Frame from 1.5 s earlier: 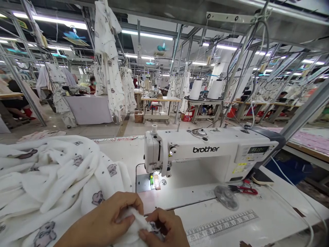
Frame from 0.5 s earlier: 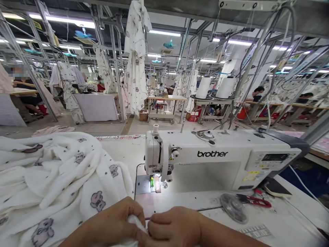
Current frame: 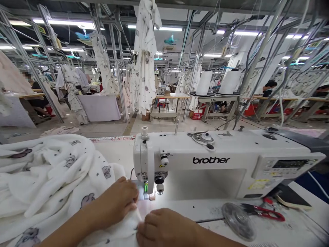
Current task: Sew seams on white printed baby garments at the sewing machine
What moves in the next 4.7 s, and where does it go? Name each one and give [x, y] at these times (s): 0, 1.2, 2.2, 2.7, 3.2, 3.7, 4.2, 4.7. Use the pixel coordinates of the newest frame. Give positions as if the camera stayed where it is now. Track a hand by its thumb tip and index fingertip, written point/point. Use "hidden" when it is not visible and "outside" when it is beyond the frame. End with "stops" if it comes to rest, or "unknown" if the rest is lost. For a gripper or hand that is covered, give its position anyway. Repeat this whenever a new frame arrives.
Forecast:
white koala-print baby garment: [64, 189] [66, 191] [75, 184] [82, 179] [77, 183] [69, 184] [84, 182] [86, 177]
left hand: [134, 206]/[135, 209] [131, 200]/[132, 200] unknown
right hand: [141, 241]/[141, 237] [142, 236]/[147, 239] [148, 211]/[151, 216] [150, 212]/[151, 214] [145, 234]/[149, 231] [149, 227]/[154, 230] [151, 211]/[150, 208] [152, 216]/[156, 217]

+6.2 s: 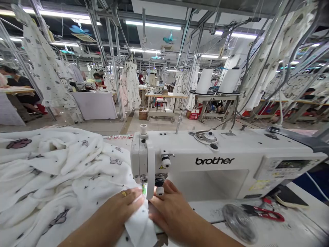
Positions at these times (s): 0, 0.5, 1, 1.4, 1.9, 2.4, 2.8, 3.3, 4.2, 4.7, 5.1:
white koala-print baby garment: [67, 182] [67, 182] [65, 181] [68, 183] [66, 183] [64, 184] [60, 184] [56, 188] [66, 183] [67, 184] [70, 185]
left hand: [124, 212]/[146, 201] [125, 210]/[145, 200] [126, 212]/[146, 201] [128, 210]/[147, 202] [128, 214]/[146, 207] [123, 216]/[149, 200] [117, 221]/[146, 202] [116, 226]/[145, 204] [122, 216]/[145, 199] [120, 209]/[143, 201] [125, 211]/[136, 216]
right hand: [148, 216]/[151, 208] [149, 212]/[148, 207] [150, 201]/[155, 203] [162, 180]/[170, 193] [160, 182]/[166, 195] [148, 205]/[147, 203] [148, 203]/[147, 202] [149, 204]/[144, 200] [148, 210]/[153, 204] outside/[142, 237] outside

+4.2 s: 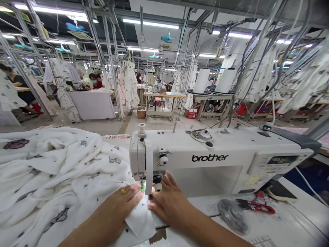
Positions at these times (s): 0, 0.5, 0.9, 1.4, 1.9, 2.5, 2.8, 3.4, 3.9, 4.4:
left hand: [122, 213]/[145, 196] [120, 206]/[142, 198] [125, 208]/[135, 213] [131, 225]/[147, 223] [132, 207]/[144, 207] [137, 207]/[142, 218] [137, 205]/[142, 211] [134, 204]/[140, 209] [135, 208]/[143, 215] [136, 193]/[141, 196]
right hand: [148, 207]/[152, 201] [148, 245]/[142, 232] outside/[150, 242] outside/[151, 244] [148, 244]/[145, 232] [148, 245]/[146, 231] [146, 244]/[147, 226] [146, 209]/[149, 210] [149, 214]/[153, 214] [143, 212]/[148, 200]

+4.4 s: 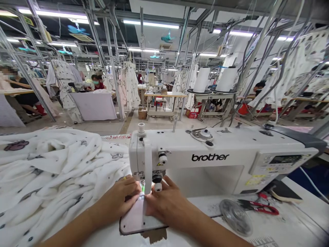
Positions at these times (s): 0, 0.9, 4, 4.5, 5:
white koala-print baby garment: [64, 180] [62, 181] [66, 141] stops
left hand: [136, 192]/[141, 195] [134, 185]/[141, 192] unknown

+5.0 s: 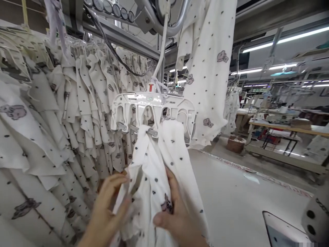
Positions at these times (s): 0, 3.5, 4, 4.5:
white koala-print baby garment: [152, 189] hidden [204, 185] [224, 191]

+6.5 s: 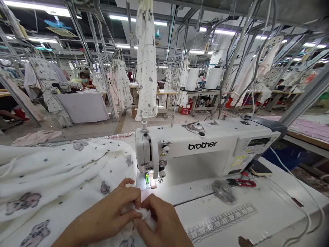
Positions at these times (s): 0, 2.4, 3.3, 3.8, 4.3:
white koala-print baby garment: [69, 189] hidden [74, 187] [83, 178] [83, 178]

